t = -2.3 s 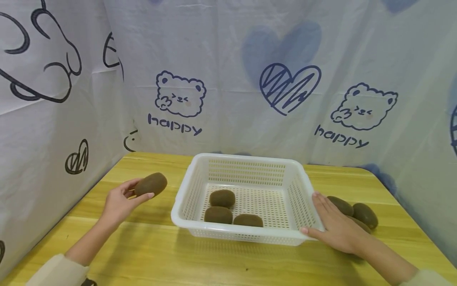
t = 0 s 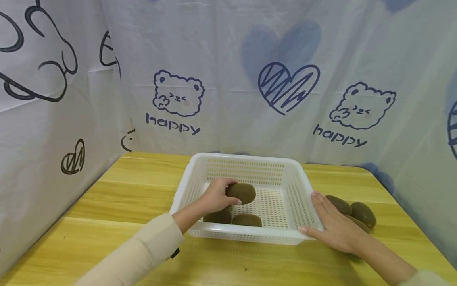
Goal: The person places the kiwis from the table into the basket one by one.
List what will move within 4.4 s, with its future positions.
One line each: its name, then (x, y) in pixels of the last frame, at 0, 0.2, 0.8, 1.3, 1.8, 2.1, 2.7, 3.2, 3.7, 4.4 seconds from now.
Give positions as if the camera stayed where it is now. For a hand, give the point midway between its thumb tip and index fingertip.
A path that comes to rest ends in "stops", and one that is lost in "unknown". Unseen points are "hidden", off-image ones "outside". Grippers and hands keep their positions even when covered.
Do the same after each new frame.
brown kiwi: (241, 193) (246, 195) (247, 205) stops
left hand: (238, 189) (242, 192) (242, 198) (237, 198) (232, 187) (220, 186) (194, 192) unknown

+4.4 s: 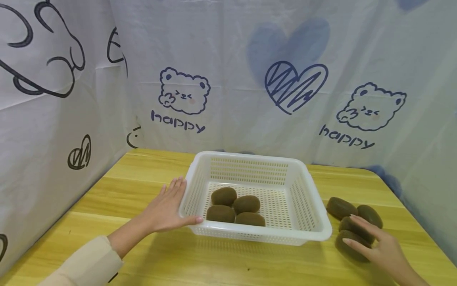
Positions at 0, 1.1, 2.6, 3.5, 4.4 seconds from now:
brown kiwi: (353, 245) (354, 246) (348, 226) (339, 194) (301, 193)
right hand: (339, 222) (345, 237) (342, 220) (333, 191) (296, 190)

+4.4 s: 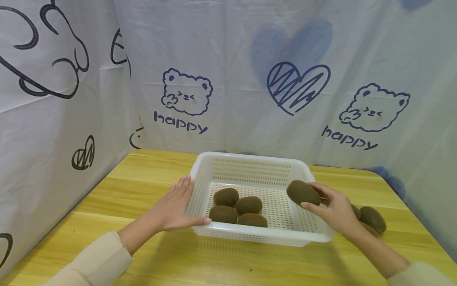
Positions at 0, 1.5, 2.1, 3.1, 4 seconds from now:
brown kiwi: (303, 194) (277, 219) stops
right hand: (299, 190) (275, 215) (274, 205) (302, 191) (329, 204)

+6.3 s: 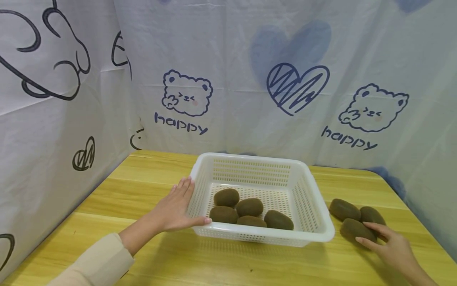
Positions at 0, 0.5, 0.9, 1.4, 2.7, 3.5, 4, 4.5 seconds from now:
brown kiwi: (358, 233) (353, 234) (352, 234) (349, 222) (315, 188) (285, 191) (279, 197) (278, 204)
right hand: (351, 226) (347, 229) (345, 227) (343, 217) (310, 186) (281, 188) (277, 195) (277, 201)

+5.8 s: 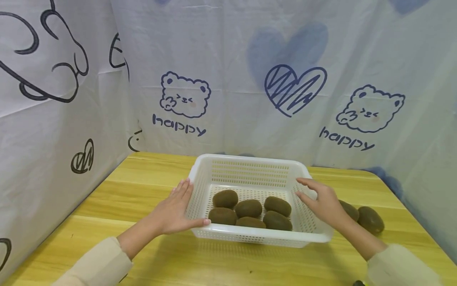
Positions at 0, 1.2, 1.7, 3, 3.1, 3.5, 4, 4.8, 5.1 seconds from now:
brown kiwi: (348, 211) (348, 211) (348, 211) (340, 212) (340, 211) (339, 210) (339, 210) (337, 199) (338, 195)
right hand: (291, 183) (332, 195) (333, 199) (330, 206) (332, 206) (331, 207) (331, 205) (330, 195) (330, 191)

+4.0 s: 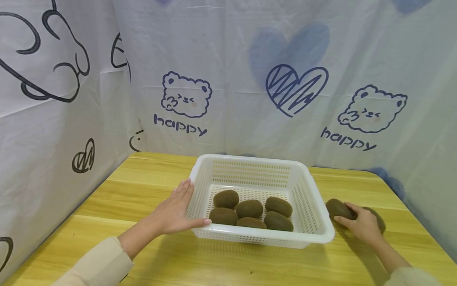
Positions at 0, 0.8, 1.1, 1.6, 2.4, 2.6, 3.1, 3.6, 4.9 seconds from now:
brown kiwi: (340, 211) (339, 200) (339, 196) (334, 191) (317, 182) (308, 180) (289, 183) (284, 188) (282, 191)
right hand: (332, 205) (331, 196) (331, 192) (328, 188) (312, 179) (303, 178) (285, 181) (281, 184) (286, 179)

